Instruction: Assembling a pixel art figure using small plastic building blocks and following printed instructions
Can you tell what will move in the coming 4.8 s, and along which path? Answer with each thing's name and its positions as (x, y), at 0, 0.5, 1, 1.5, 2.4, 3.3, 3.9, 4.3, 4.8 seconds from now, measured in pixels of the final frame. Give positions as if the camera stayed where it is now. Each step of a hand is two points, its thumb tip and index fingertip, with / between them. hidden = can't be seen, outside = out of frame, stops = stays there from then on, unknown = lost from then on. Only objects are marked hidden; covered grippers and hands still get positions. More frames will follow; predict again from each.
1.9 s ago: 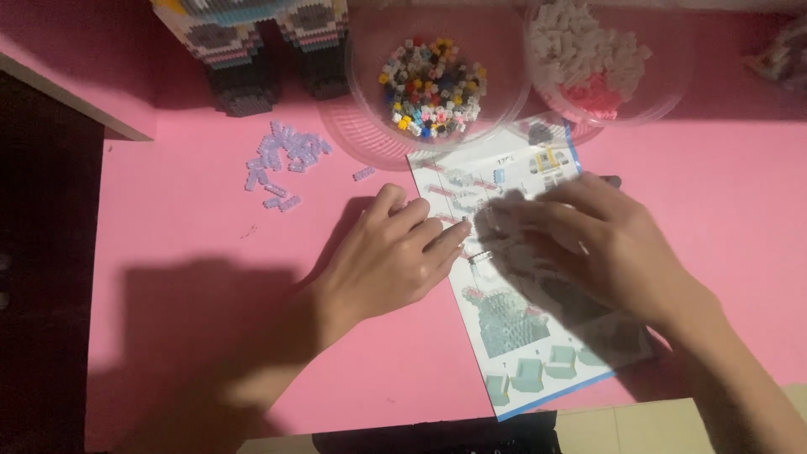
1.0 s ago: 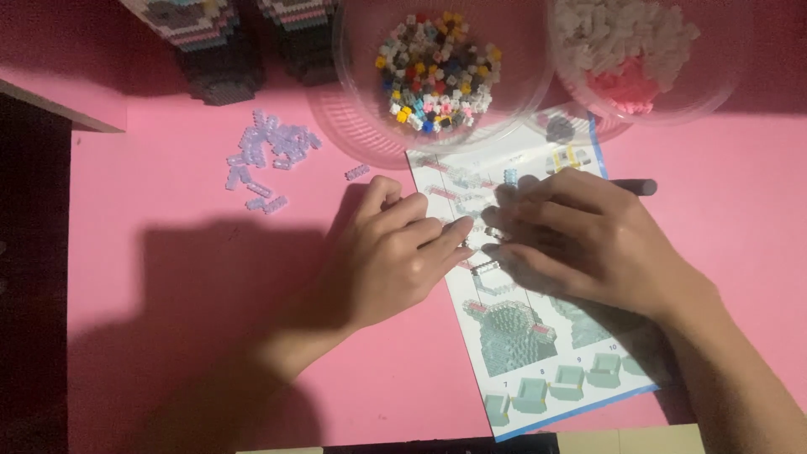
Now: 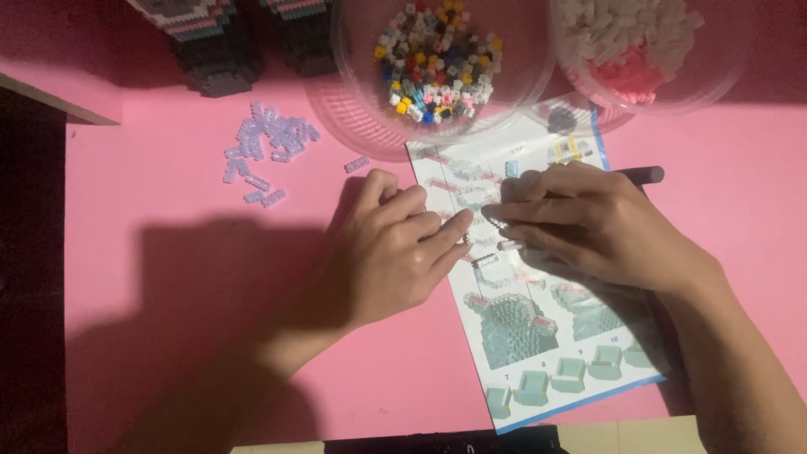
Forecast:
black toy hammer: (633, 177) (637, 259) stops
left hand: (471, 241)/(469, 213) (471, 242)/(469, 216) (467, 239)/(471, 216) (468, 239)/(469, 216) (464, 272)/(427, 263) (441, 254)/(414, 262) (442, 256)/(416, 268) (444, 261)/(409, 267) (473, 252)/(457, 234)
right hand: (514, 237)/(486, 208) (485, 249)/(477, 213) (480, 254)/(476, 215) (479, 253)/(473, 216) (479, 250)/(468, 227) (481, 235)/(498, 236) (461, 235)/(481, 235) (461, 242)/(451, 213) (481, 278)/(496, 221)

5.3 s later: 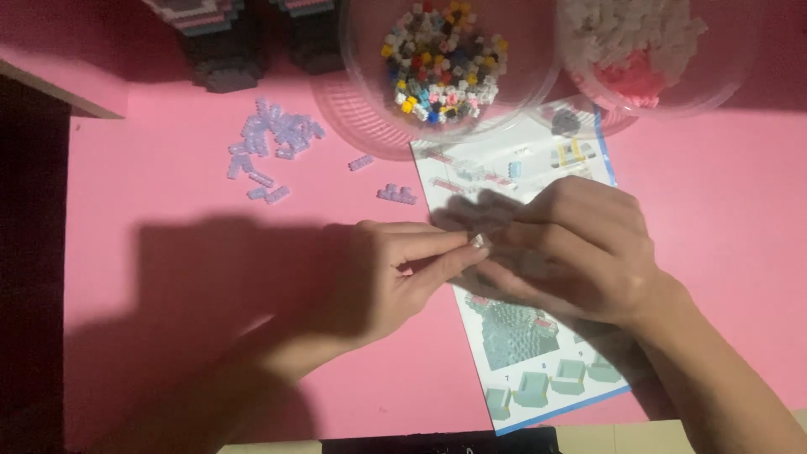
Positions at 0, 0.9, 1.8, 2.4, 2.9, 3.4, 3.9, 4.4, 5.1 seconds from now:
small white block assembly: (478, 242) (481, 255) (473, 239) (468, 232) (465, 228) (464, 217) (463, 230) (461, 225) (452, 225)
left hand: (470, 266)/(475, 255) (471, 282)/(474, 258) (461, 256)/(464, 231) (453, 232)/(460, 223) (451, 232)/(461, 218) (451, 217)/(456, 210) (450, 218)/(461, 229) (452, 211)/(468, 229) (445, 206)/(452, 212)
right hand: (465, 269)/(495, 239) (491, 266)/(491, 255) (478, 252)/(481, 245) (470, 242)/(471, 235) (468, 233)/(468, 229) (467, 226)/(468, 218) (457, 241)/(445, 208) (451, 235)/(436, 216) (455, 241)/(454, 203)

